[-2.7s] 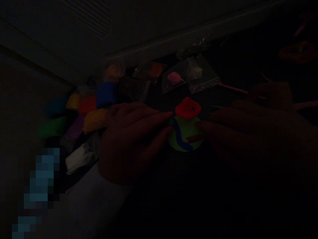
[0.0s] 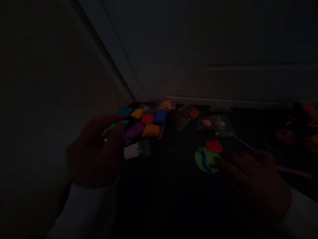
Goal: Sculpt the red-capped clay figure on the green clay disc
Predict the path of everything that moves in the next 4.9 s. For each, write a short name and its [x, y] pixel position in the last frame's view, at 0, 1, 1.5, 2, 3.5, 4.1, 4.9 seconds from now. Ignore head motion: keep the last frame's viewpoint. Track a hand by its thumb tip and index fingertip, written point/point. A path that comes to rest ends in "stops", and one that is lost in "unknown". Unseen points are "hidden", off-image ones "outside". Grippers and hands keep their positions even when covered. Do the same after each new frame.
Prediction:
clear bag of reddish-brown clay: [191, 112] [191, 112] [192, 112] [193, 111] [245, 105] [255, 102] [230, 106]
small piece of reddish-brown clay: [174, 151] [191, 131] [201, 119] hidden hidden hidden hidden
right hand: [227, 169]/[217, 161] [291, 219]/[268, 201] [211, 112]/[207, 107] [303, 70]/[285, 78] [252, 96]/[247, 103] [260, 97]/[261, 109] [229, 105]/[227, 116]

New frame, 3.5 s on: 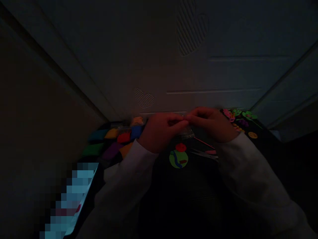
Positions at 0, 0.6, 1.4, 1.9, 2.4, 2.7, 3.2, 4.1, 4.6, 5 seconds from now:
clear bag of reddish-brown clay: [184, 123] [187, 123] [178, 124] [176, 126] [182, 124] [185, 126] [184, 125] [186, 123] [188, 122] [190, 123]
left hand: [187, 123]/[188, 125] [184, 123]/[182, 131] [175, 119]/[173, 131] [175, 123]/[172, 129] [186, 137]/[184, 109] [191, 137]/[188, 113] [192, 137]/[189, 114] [182, 117]/[198, 125] [185, 118]/[184, 117] [188, 120]/[188, 119]
right hand: [187, 118]/[187, 121] [189, 119]/[192, 124] [180, 122]/[181, 128] [176, 123]/[179, 130] [186, 120]/[185, 127] [189, 121]/[191, 129] [189, 121]/[191, 129] [200, 122]/[189, 119] [198, 117]/[195, 113] [196, 119]/[192, 119]

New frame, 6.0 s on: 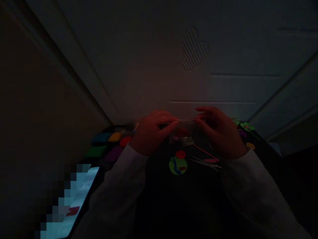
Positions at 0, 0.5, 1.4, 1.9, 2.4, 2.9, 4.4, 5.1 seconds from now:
clear bag of reddish-brown clay: [184, 127] [162, 129] [162, 132] hidden hidden hidden hidden hidden
clear bag of white clay: hidden hidden [132, 167] [169, 139] [174, 111] [185, 121] [173, 118] [172, 115]
left hand: [177, 123]/[178, 122] [161, 121]/[162, 120] [130, 172]/[134, 169] [169, 130]/[174, 127] [180, 129]/[172, 121] [197, 153]/[187, 125] [175, 124]/[174, 109] [172, 114]/[165, 100]
right hand: [198, 122]/[196, 109] [201, 120]/[198, 112] [204, 119]/[199, 114] [187, 137]/[183, 139] [185, 131]/[187, 130] [190, 121]/[193, 125] [183, 123]/[190, 122] [190, 121]/[181, 110]

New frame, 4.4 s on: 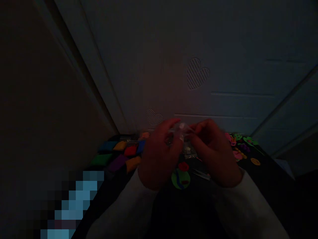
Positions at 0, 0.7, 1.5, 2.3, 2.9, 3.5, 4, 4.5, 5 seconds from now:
clear bag of white clay: [182, 131] [182, 129] [181, 144] [178, 145] [174, 143] [168, 137] [178, 147] [180, 149] [181, 150]
small piece of white clay: hidden hidden hidden [192, 139] [228, 121] [214, 123] hidden hidden hidden
left hand: [181, 136]/[180, 122] [179, 127]/[174, 115] [182, 137]/[184, 134] [182, 139]/[178, 133] [175, 138]/[172, 130] [168, 131]/[163, 125] [182, 141]/[175, 136] [185, 142]/[180, 135] [187, 145]/[183, 138]
right hand: [189, 135]/[195, 135] [195, 134]/[187, 124] [188, 144]/[186, 139] [187, 146]/[180, 137] [221, 120]/[221, 110] [215, 118]/[212, 114] [188, 146]/[181, 133] [187, 147]/[184, 148] [189, 149]/[184, 142]

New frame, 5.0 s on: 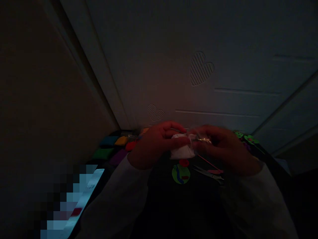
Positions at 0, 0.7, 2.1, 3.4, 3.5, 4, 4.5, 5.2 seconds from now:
clear bag of white clay: [184, 145] [174, 140] [166, 135] [154, 171] stops
left hand: [190, 140]/[185, 134] [177, 134]/[173, 131] [168, 127]/[165, 126] [156, 167]/[154, 167] [152, 169]/[151, 167] [172, 119]/[171, 120] [161, 114]/[163, 116] [177, 122]/[178, 125]
right hand: [192, 144]/[187, 138] [206, 120]/[207, 123] [218, 112]/[222, 125] [229, 112]/[234, 107] [236, 109]/[238, 109] [226, 112]/[226, 105] [227, 111]/[225, 106] [211, 118]/[208, 115]

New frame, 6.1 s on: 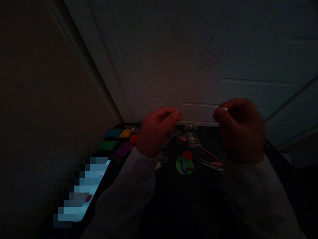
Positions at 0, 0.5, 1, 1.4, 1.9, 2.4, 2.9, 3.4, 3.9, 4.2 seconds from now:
small piece of white clay: [225, 109] [232, 114] [229, 105] [231, 101] [228, 104] [234, 108] [230, 108] [215, 109] [197, 113] [193, 117]
left hand: [179, 112]/[180, 115] [178, 112]/[180, 115] [177, 111]/[180, 114] [176, 112]/[178, 114] [176, 111]/[178, 114] [176, 111]/[178, 114] [175, 110]/[178, 114] [184, 114]/[189, 114] [191, 115]/[202, 117] [192, 119]/[194, 116]
right hand: [215, 111]/[224, 106] [236, 104]/[227, 119] [235, 103]/[227, 98] [233, 103]/[225, 97] [228, 107]/[226, 97] [222, 109]/[230, 106] [220, 109]/[223, 110] [210, 114]/[217, 106] [201, 123]/[199, 110] [200, 125]/[198, 113]

